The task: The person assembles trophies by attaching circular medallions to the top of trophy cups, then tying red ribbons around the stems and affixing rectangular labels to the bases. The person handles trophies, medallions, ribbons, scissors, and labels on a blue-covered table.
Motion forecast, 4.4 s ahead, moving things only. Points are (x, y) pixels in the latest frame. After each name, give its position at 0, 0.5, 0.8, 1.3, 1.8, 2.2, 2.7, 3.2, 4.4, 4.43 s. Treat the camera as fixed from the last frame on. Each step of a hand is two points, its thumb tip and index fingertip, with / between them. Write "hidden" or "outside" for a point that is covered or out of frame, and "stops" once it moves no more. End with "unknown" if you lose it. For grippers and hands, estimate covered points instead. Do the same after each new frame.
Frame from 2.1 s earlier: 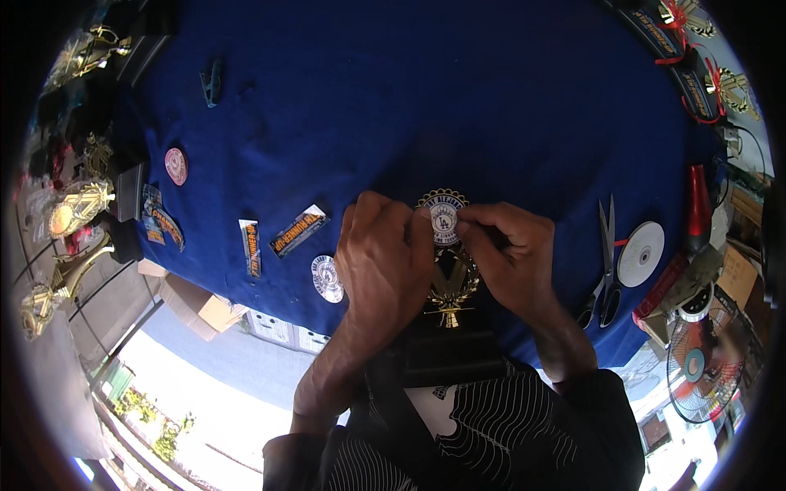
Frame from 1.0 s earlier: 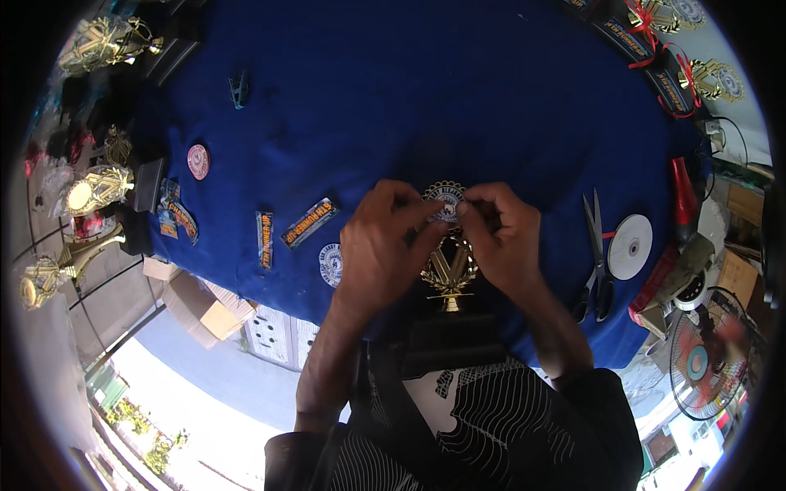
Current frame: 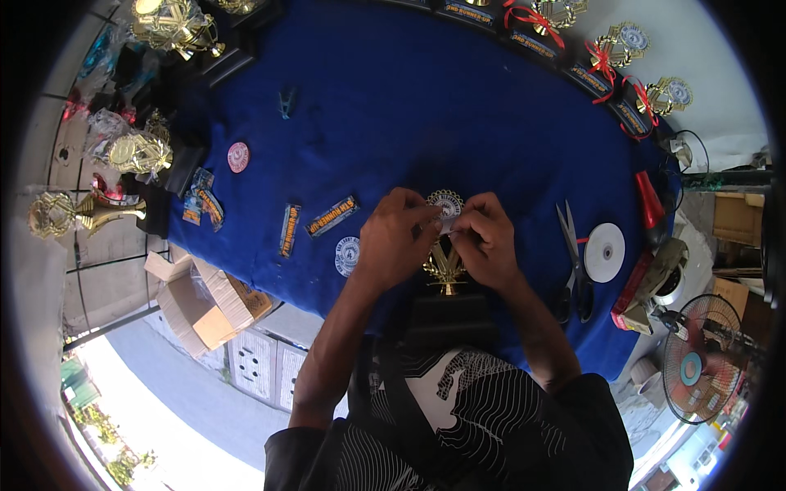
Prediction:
gold wreath trophy with black base: (448, 274) (447, 282) (445, 285) (439, 288) (436, 294) (446, 283) (457, 271) (466, 262) (456, 270) (456, 270)
round medallion sticker: (446, 209) (446, 216) (444, 213) (443, 222) (445, 213) (454, 210) (464, 206) (473, 204) (455, 214) (455, 214)
round white backing paper: (448, 226) (465, 258) (455, 261) (468, 235) (476, 223) (484, 182) (450, 193) hidden hidden hidden
left hand: (437, 226)/(433, 212) (441, 248)/(437, 232) (440, 243)/(431, 203) (450, 238)/(435, 197) (466, 230)/(454, 196) (473, 213)/(466, 189) (442, 201)/(437, 196) (205, 292)/(209, 296) (221, 228)/(212, 218) (222, 228)/(212, 217)
right hand: (457, 230)/(456, 228) (480, 246)/(477, 248) (469, 244)/(469, 246) (477, 223)/(475, 222) (486, 206)/(481, 203) (483, 183)/(484, 172) (466, 193)/(476, 183) (497, 190)/(501, 180) (607, 246)/(627, 251) (603, 251)/(624, 257)

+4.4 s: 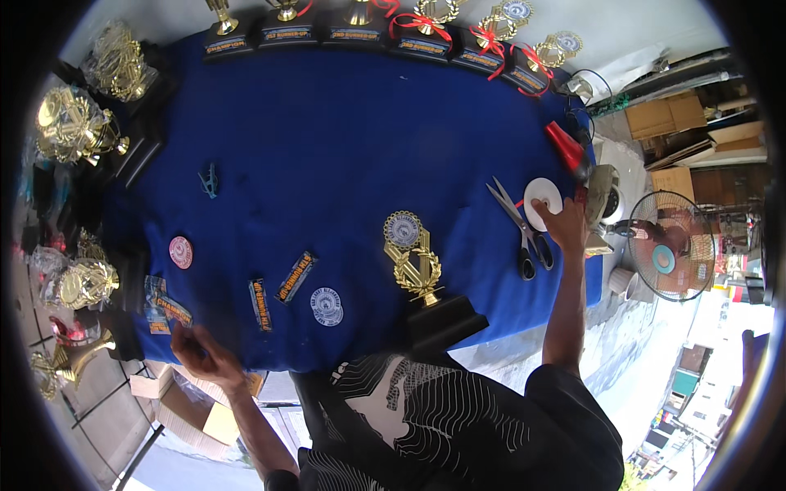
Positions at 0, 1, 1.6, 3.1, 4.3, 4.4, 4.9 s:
white ribbon spool: (542, 204) (505, 253) (573, 199) (543, 206) stops
black-handled scissors: (524, 230) (524, 230) (524, 230) (519, 255) (526, 232) (525, 230) (525, 223)
length of red ribbon: hidden hidden (404, 202) (346, 227) (330, 202) (346, 187) (410, 181)
left hand: (193, 328)/(179, 321) (460, 277)/(455, 293) (190, 231)/(207, 237) (128, 259)/(150, 261) (189, 267)/(207, 263) (279, 286)/(293, 285) (296, 208)/(335, 142)
right hand: (539, 203)/(560, 200) (513, 253)/(515, 206) (575, 195)/(573, 182) (524, 296)/(533, 278) (522, 263)/(536, 245) (522, 262)/(538, 229) (454, 227)/(403, 230)

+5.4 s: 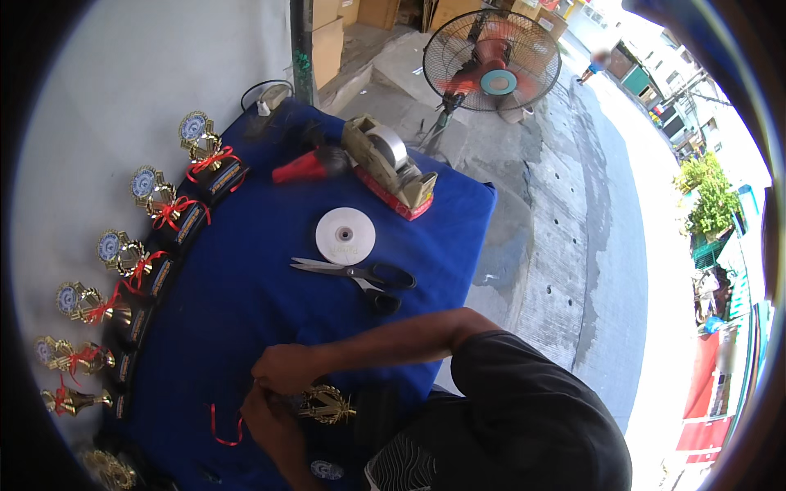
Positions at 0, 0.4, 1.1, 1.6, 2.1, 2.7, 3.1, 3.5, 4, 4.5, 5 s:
length of red ribbon: (228, 442) (248, 415) (324, 401) (333, 397) (302, 423) (311, 445) (277, 426) (271, 428) (306, 415) (305, 412) (308, 419)
left hand: (272, 397)/(258, 381) (270, 411)/(280, 418) (318, 444)/(317, 451) (318, 451)/(319, 457) (313, 466)/(307, 466) (316, 462)/(286, 451) (275, 444)/(276, 413) (279, 437)/(255, 421) (327, 419)/(320, 421) (310, 418)/(304, 423) (321, 417)/(315, 422)
right hand: (266, 386)/(268, 381) (274, 375)/(289, 380) (342, 340)/(353, 331) (364, 318)/(378, 310) (317, 368)/(336, 391) (327, 450)/(306, 451) (297, 441)/(290, 442) (290, 428)/(287, 431) (282, 401)/(277, 401) (326, 409)/(322, 401) (332, 405)/(312, 406)

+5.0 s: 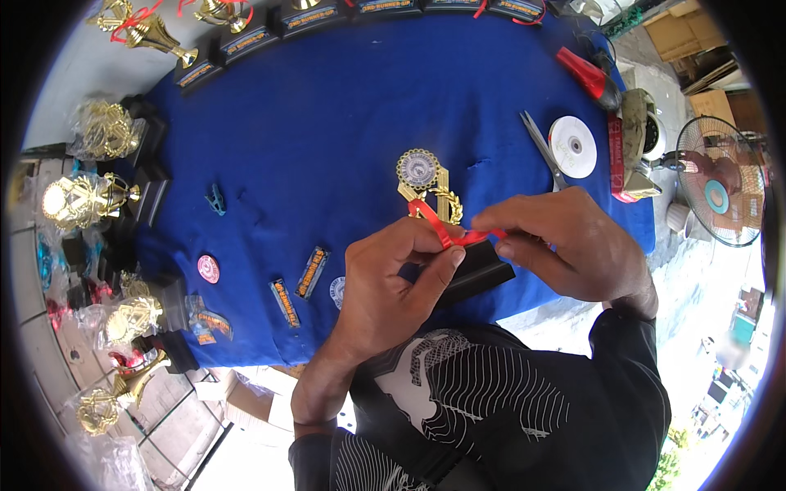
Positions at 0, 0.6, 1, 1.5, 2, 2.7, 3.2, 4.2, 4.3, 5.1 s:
length of red ribbon: (450, 241) (443, 237) (437, 238) (441, 242) (441, 256) (432, 267) (425, 261) (436, 255) (432, 247) (434, 255)
left hand: (455, 250)/(444, 250) (330, 277)/(322, 272) (404, 256)/(403, 229) (417, 257)/(416, 251) (414, 269)/(412, 271) (408, 283)/(410, 280) (430, 272)/(436, 263) (451, 272)/(445, 259) (451, 272)/(446, 261) (453, 278)/(452, 268)
right hand: (504, 253)/(485, 234) (570, 189)/(559, 187) (487, 225)/(470, 217) (471, 234)/(459, 227) (475, 244)/(477, 240) (454, 266)/(450, 264) (445, 268)/(440, 261) (453, 257)/(442, 240) (453, 256)/(445, 241) (469, 276)/(464, 266)

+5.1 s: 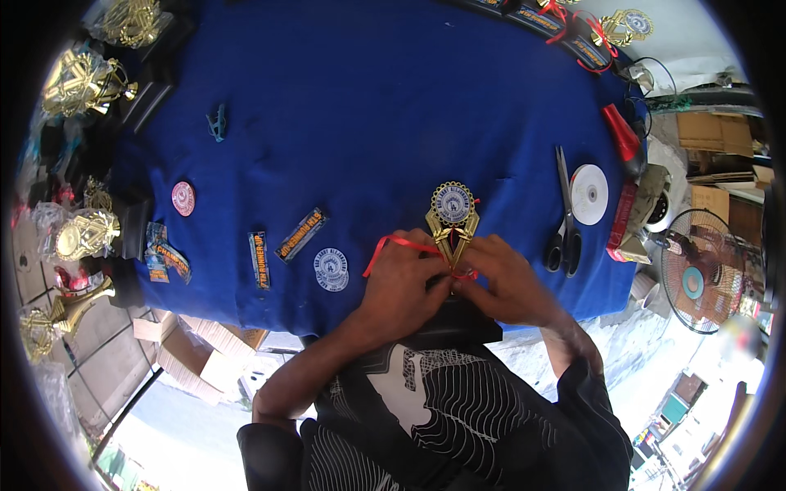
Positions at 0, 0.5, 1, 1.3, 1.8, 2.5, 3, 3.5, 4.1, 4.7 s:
length of red ribbon: (436, 253) (452, 275) (443, 268) (438, 265) (437, 263) (444, 253) (436, 264) stops
rectangular runner-up label: (301, 233) (301, 233) (301, 233) (301, 233) (301, 233) (315, 221) (374, 278) hidden hidden (472, 362)
left hand: (445, 281)/(447, 271) (435, 280)/(434, 272) (410, 270)/(405, 271) (404, 264)/(397, 268) (379, 260)/(371, 258) (306, 236)/(300, 215) (372, 286)/(360, 280) (451, 350)/(463, 336) (472, 345)/(477, 329) (469, 328)/(473, 309)
right hand: (461, 284)/(460, 272) (480, 282)/(473, 274) (483, 276)/(480, 269) (486, 275)/(487, 267) (485, 244)/(475, 247) (480, 236)/(476, 240) (489, 304)/(499, 276) (472, 334)/(480, 333) (487, 330)/(488, 330) (485, 321)/(489, 314)

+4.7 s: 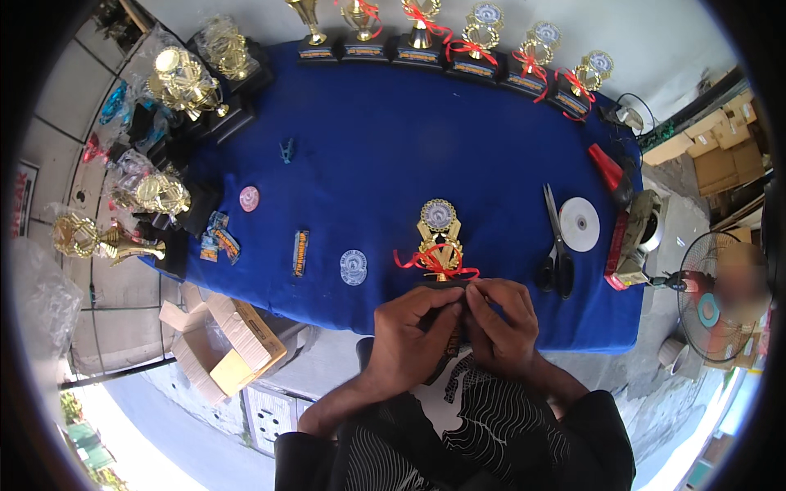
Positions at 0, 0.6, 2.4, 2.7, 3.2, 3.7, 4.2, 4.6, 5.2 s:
rectangular runner-up label: (456, 338) (456, 332) (461, 338) (458, 340) (453, 340) (465, 317) (477, 318) (461, 304) (456, 300)
white rectangular backing strip: hidden hidden hidden hidden hidden hidden hidden (367, 280) (398, 320)
left hand: (453, 307)/(457, 290) (451, 306)/(456, 289) (457, 314)/(462, 298) (458, 314)/(463, 299) (452, 313)/(458, 296) (465, 321)/(465, 311) (470, 324)/(472, 318) (326, 263)/(330, 262) (426, 313)/(416, 301)
right hand: (473, 312)/(468, 291) (468, 311)/(466, 285) (470, 316)/(474, 295) (470, 315)/(476, 295) (465, 316)/(468, 295) (464, 323)/(469, 317) (465, 328)/(475, 323) (483, 319)/(499, 309) (485, 307)/(488, 297)

